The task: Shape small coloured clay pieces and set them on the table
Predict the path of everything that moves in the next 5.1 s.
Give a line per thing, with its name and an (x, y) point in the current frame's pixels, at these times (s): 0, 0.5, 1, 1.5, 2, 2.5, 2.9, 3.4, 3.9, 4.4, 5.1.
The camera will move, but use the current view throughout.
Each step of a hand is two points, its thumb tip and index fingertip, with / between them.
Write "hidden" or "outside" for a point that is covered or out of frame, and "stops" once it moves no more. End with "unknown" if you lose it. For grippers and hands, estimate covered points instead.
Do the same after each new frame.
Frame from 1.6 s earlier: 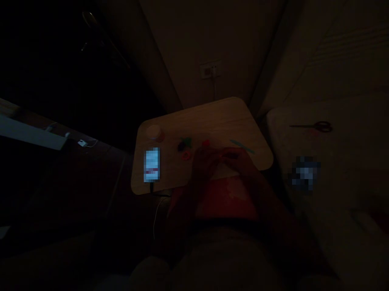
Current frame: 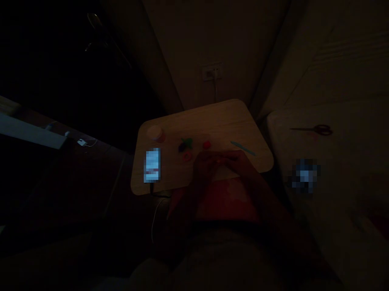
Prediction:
small orange clay piece: (220, 161) (222, 156) (222, 159) (224, 155) (219, 162) (223, 160) (220, 160) (221, 159) (215, 159) (211, 154) (208, 155)
left hand: (223, 161)/(222, 159) (223, 159)/(222, 152) (222, 159)/(223, 156) (224, 161)/(229, 154) (223, 163)/(225, 160) (225, 163)/(232, 155) (224, 162)/(227, 158) (224, 160)/(228, 155) (221, 159)/(219, 160) (213, 153)/(217, 150) (210, 152)/(214, 155)
right hand: (217, 162)/(216, 162) (219, 155)/(216, 157) (217, 161)/(216, 161) (219, 161)/(219, 162) (219, 164)/(217, 163) (219, 161)/(220, 163) (217, 164)/(217, 163) (220, 159)/(217, 162) (221, 156)/(218, 159) (224, 153)/(220, 158) (224, 152)/(221, 159)

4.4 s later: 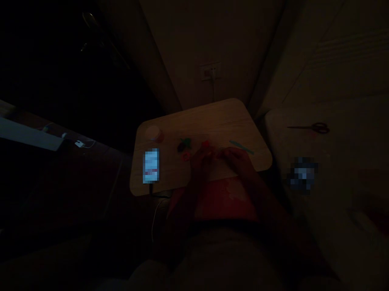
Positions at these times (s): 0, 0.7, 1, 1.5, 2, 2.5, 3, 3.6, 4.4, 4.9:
small orange clay piece: (210, 154) (207, 155) (206, 154) (210, 154) (207, 155) (209, 152) (205, 153) (203, 155) (206, 153) (202, 156)
left hand: (211, 153)/(216, 149) (209, 152)/(213, 154) (209, 152)/(214, 151) (213, 152)/(215, 155) (211, 151)/(213, 160) (212, 151)/(214, 149) (210, 150)/(210, 161) (206, 151)/(207, 160) (209, 149)/(214, 155) (204, 151)/(204, 163)

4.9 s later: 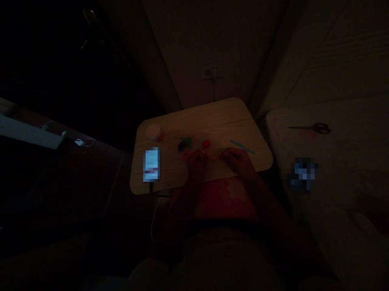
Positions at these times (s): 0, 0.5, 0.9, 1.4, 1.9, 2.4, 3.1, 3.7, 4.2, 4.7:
small orange clay piece: (202, 155) (205, 152) (209, 151) (206, 156) (206, 150) (207, 155) (222, 159) stops
left hand: (205, 150)/(205, 162) (207, 150)/(209, 151) (208, 147)/(212, 146) (207, 150)/(211, 155) (209, 149)/(210, 144) (207, 149)/(212, 158) (226, 163)/(230, 154) (226, 162)/(227, 151) (223, 158)/(223, 153) (224, 159)/(223, 153)
right hand: (222, 153)/(221, 160) (222, 153)/(221, 160) (221, 153)/(221, 160) (222, 153)/(221, 160) (222, 153)/(221, 159) (222, 153)/(221, 159) (220, 161)/(218, 163) (222, 155)/(221, 161) stops

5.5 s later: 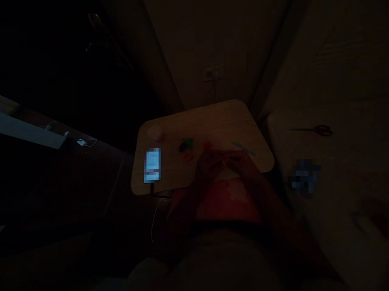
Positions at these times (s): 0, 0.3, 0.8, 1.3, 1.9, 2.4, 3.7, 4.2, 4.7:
small orange clay piece: (224, 162) (222, 159) (219, 161) (228, 151) (223, 154) (222, 159) (228, 164) (226, 160) (223, 159)
teal plastic sculpting knife: (244, 148) (244, 148) (244, 148) (244, 148) (244, 148) (244, 148) (240, 142) (238, 158) (229, 157)
left hand: (228, 165)/(227, 159) (225, 162)/(224, 155) (222, 161)/(223, 159) (214, 162)/(219, 158) (215, 158)/(215, 150) (224, 159)/(223, 156) (225, 181)/(230, 167) (224, 161)/(225, 160) (225, 162)/(224, 157)
right hand: (221, 162)/(223, 164) (224, 157)/(218, 158) (219, 161)/(216, 163) (226, 151)/(221, 149) (221, 157)/(222, 152) (225, 154)/(227, 156) (239, 144)/(239, 143) (243, 154)/(239, 156) (229, 155)/(230, 156)

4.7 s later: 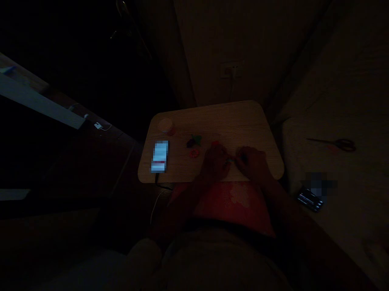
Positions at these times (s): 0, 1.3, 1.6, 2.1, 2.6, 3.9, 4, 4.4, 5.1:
left hand: (230, 163)/(230, 158) (230, 162)/(230, 155) (230, 162)/(229, 155) (229, 162)/(229, 156) (225, 164)/(228, 156) (217, 169)/(232, 155) stops
right hand: (235, 157)/(237, 158) (234, 154)/(237, 157) (235, 155)/(237, 158) (233, 155)/(236, 157) (234, 157)/(236, 158) (237, 164)/(236, 165) (236, 163)/(236, 163) (235, 161)/(236, 161) (240, 165)/(240, 166)

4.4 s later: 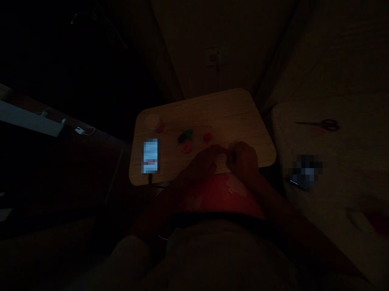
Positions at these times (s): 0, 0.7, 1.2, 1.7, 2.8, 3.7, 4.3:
left hand: (212, 164)/(226, 150) (212, 165)/(228, 151) (221, 164)/(229, 153) (223, 167)/(230, 153) (215, 163)/(224, 151) stops
right hand: (228, 152)/(229, 152) (234, 156)/(234, 157) (226, 157)/(223, 160) (227, 155)/(228, 155) (231, 155)/(230, 155) (228, 158)/(226, 161) (227, 157)/(225, 158)

